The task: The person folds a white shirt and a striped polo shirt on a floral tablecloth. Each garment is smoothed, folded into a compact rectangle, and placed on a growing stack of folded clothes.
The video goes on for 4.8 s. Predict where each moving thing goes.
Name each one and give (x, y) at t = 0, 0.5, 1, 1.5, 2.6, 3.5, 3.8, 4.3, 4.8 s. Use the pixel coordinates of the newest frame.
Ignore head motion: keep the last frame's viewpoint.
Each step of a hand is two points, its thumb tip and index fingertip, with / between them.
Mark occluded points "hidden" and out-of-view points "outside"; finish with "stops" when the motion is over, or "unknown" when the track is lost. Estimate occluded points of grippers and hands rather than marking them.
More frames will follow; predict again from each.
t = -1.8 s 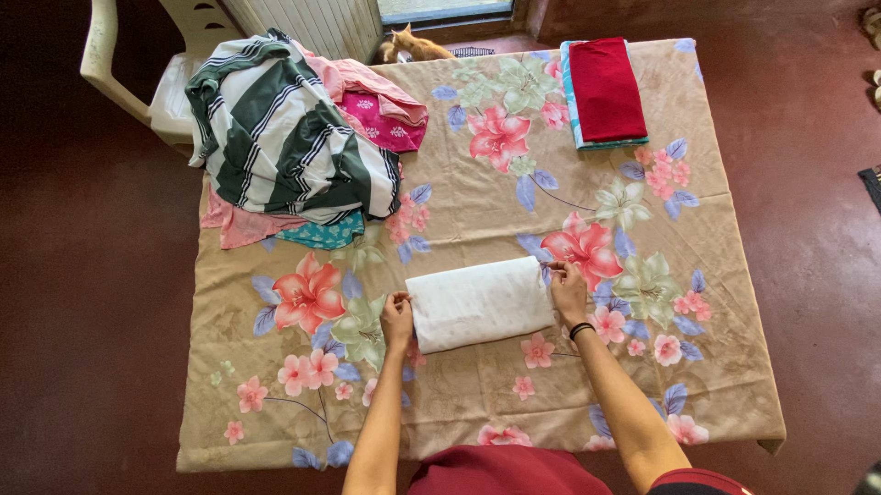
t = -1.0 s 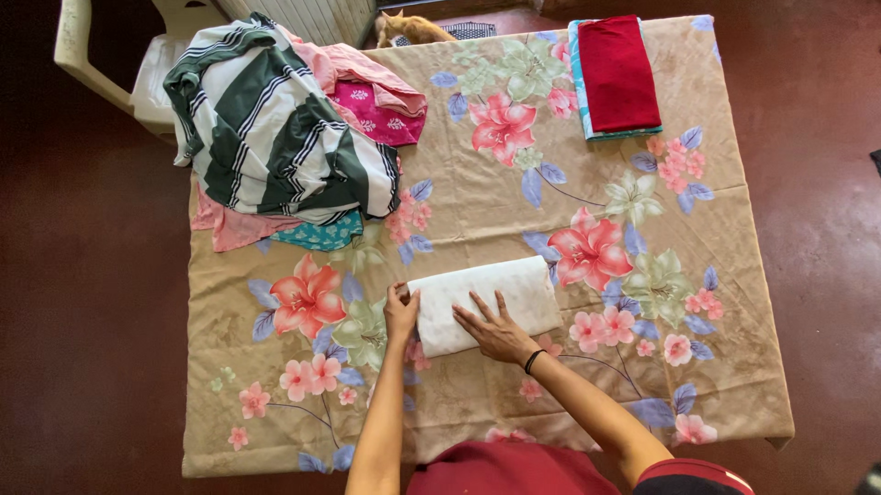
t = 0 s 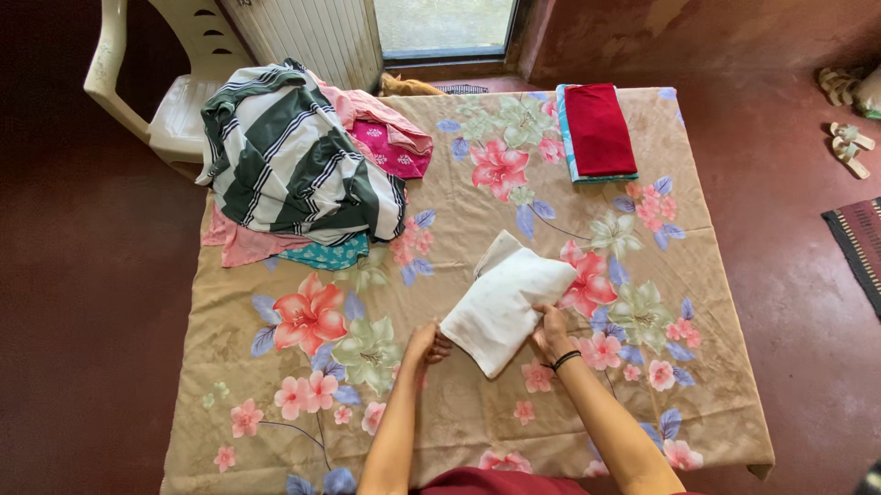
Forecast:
white folded shirt: (505, 305) (491, 248) (492, 302) (483, 322) stops
left hand: (437, 307)/(452, 333) (429, 269)/(424, 257) (446, 319)/(431, 309) (427, 344)/(412, 320) (424, 289)/(417, 286) (440, 325)/(436, 316) (434, 319)/(429, 316) (422, 314)/(417, 319) (437, 328)/(423, 322)
right hand: (533, 301)/(529, 285) (521, 271)/(516, 255) (556, 315)/(555, 313) (539, 333)/(552, 320) (429, 341)/(433, 325) (520, 317)/(524, 314) (527, 314)/(538, 311) (539, 315)/(550, 309) (536, 325)/(543, 323)

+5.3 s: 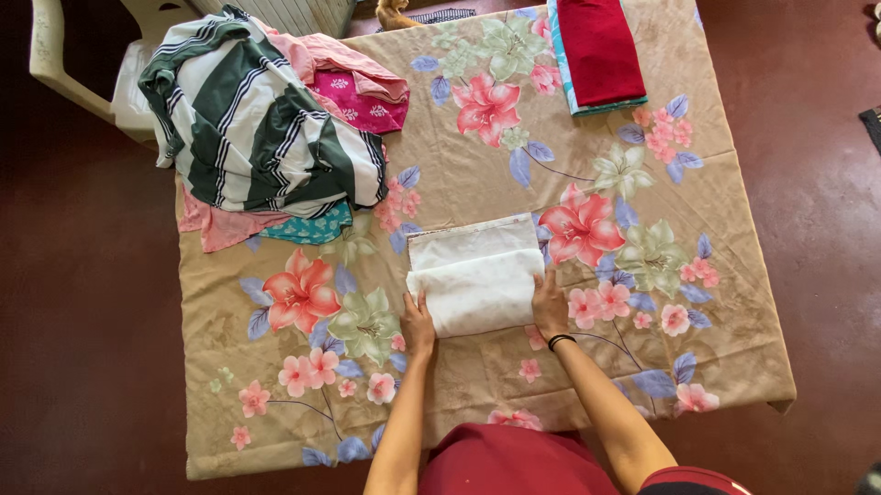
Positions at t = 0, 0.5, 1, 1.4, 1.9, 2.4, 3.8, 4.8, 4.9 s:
white folded shirt: (476, 276) (481, 277) (481, 277) (481, 277) (474, 289) (482, 289) (482, 303) stops
left hand: (423, 292)/(415, 296) (415, 294)/(392, 286) (456, 286)/(441, 262) (461, 288)/(434, 264) (404, 268)/(386, 254) (417, 264)/(415, 256) (476, 306)/(466, 273) (421, 299)/(418, 279) (417, 295)/(415, 277)
right hand: (535, 276)/(546, 273) (562, 271)/(567, 265) (455, 287)/(457, 263) (493, 276)/(503, 247) (520, 247)/(537, 230) (524, 249)/(523, 239) (471, 291)/(474, 262) (523, 272)/(519, 260) (526, 266)/(522, 257)

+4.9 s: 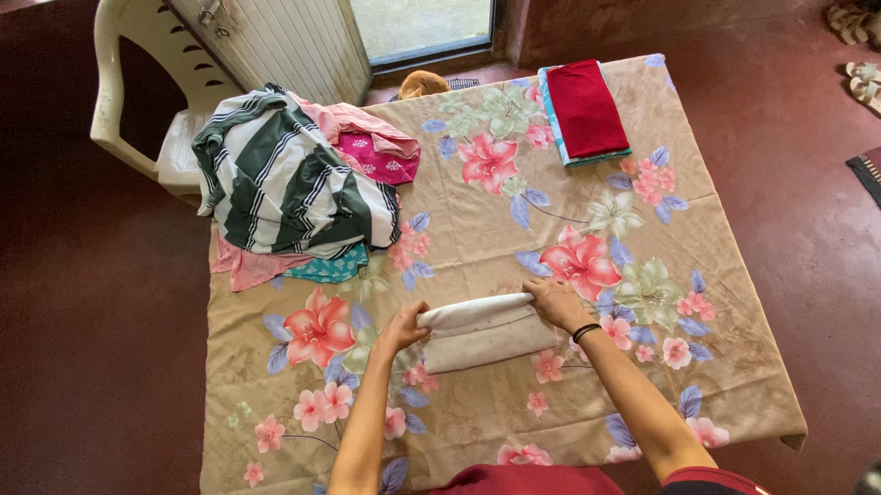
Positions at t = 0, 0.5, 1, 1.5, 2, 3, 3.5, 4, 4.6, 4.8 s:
white folded shirt: (486, 333) (462, 312) (463, 302) (463, 302) (463, 302) (463, 301) (468, 305) (524, 302) (538, 324) (569, 315)
left hand: (429, 328)/(427, 311) (420, 352)/(424, 336) (459, 319)/(454, 303) (460, 320)/(445, 292) (428, 321)/(407, 294) (423, 310)/(420, 322) (431, 318)/(416, 306) (482, 336)/(444, 311) (473, 331)/(471, 347) (498, 328)/(499, 342)
right hand: (532, 301)/(528, 292) (517, 328)/(511, 323) (497, 298)/(487, 286) (465, 310)/(466, 286) (506, 295)/(520, 271) (501, 294)/(520, 297) (504, 305)/(511, 281) (554, 285)/(548, 279) (558, 290)/(568, 282) (582, 278)/(584, 262)

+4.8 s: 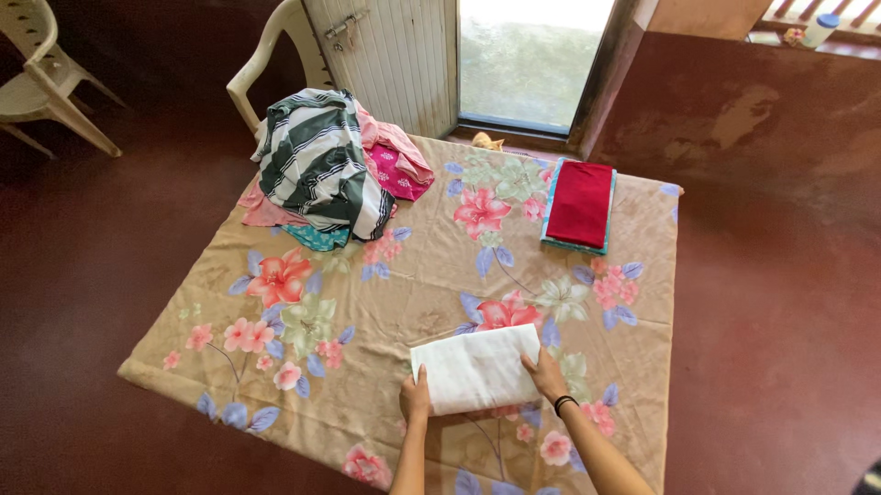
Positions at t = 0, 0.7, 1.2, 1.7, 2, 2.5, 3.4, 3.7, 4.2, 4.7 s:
white folded shirt: (476, 370) (524, 374) (528, 372) (559, 348) (557, 323) (558, 272) (562, 203) (562, 205) (575, 187) (574, 184)
left hand: (423, 358)/(422, 373) (458, 392)/(457, 393) (464, 397)/(463, 394) (492, 386)/(490, 386) (493, 366)/(494, 365) (504, 321)/(500, 322) (528, 256)/(526, 263) (529, 261)/(529, 269) (540, 240)/(518, 243) (548, 226)/(523, 223)
right hand: (515, 349)/(528, 338) (550, 337)/(553, 323) (544, 331)/(545, 320) (557, 303)/(552, 295) (552, 280)/(550, 272) (551, 238)/(548, 232) (552, 180)/(546, 180) (553, 182)/(548, 181) (548, 184)/(543, 168) (544, 220)/(526, 210)

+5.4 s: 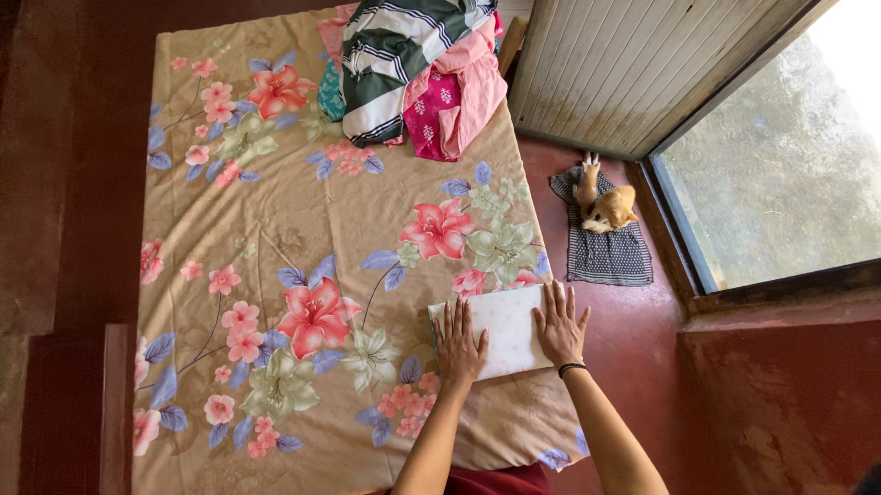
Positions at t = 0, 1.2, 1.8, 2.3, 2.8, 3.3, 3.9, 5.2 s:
left hand: (485, 330)/(464, 300) (476, 322)/(459, 296) (481, 305)/(468, 283) (492, 316)/(473, 290) (454, 302)/(416, 296) (454, 294)/(434, 311) (445, 314)/(429, 327) (493, 318)/(473, 290)
right hand: (536, 308)/(548, 282) (518, 311)/(522, 283) (506, 301)/(510, 275) (503, 309)/(505, 281) (539, 291)/(561, 276) (533, 278)/(546, 296) (545, 287)/(556, 296) (519, 311)/(528, 281)

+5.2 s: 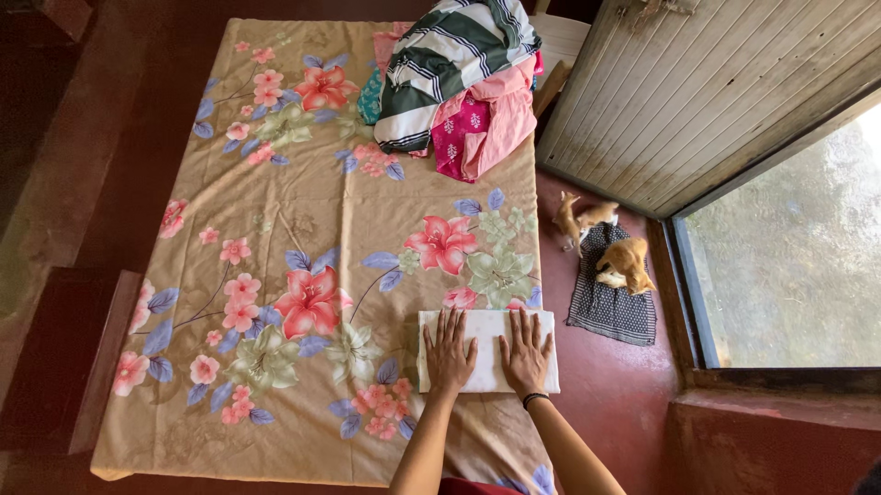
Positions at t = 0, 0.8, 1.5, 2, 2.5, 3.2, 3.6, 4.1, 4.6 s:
left hand: (475, 339)/(461, 309) (410, 338)/(397, 321) (306, 313)/(298, 294) (294, 314)/(289, 293) (254, 301)/(259, 287) (211, 316)/(221, 310) (236, 280)/(247, 277) (263, 271)/(275, 270) (287, 244)/(299, 242)
right hand: (502, 338)/(515, 311) (546, 322)/(563, 301) (377, 318)/(384, 296) (358, 317)/(367, 295) (308, 316)/(326, 294) (252, 346)/(276, 330) (254, 317)/(280, 308) (276, 323)/(307, 322) (301, 302)/(330, 303)

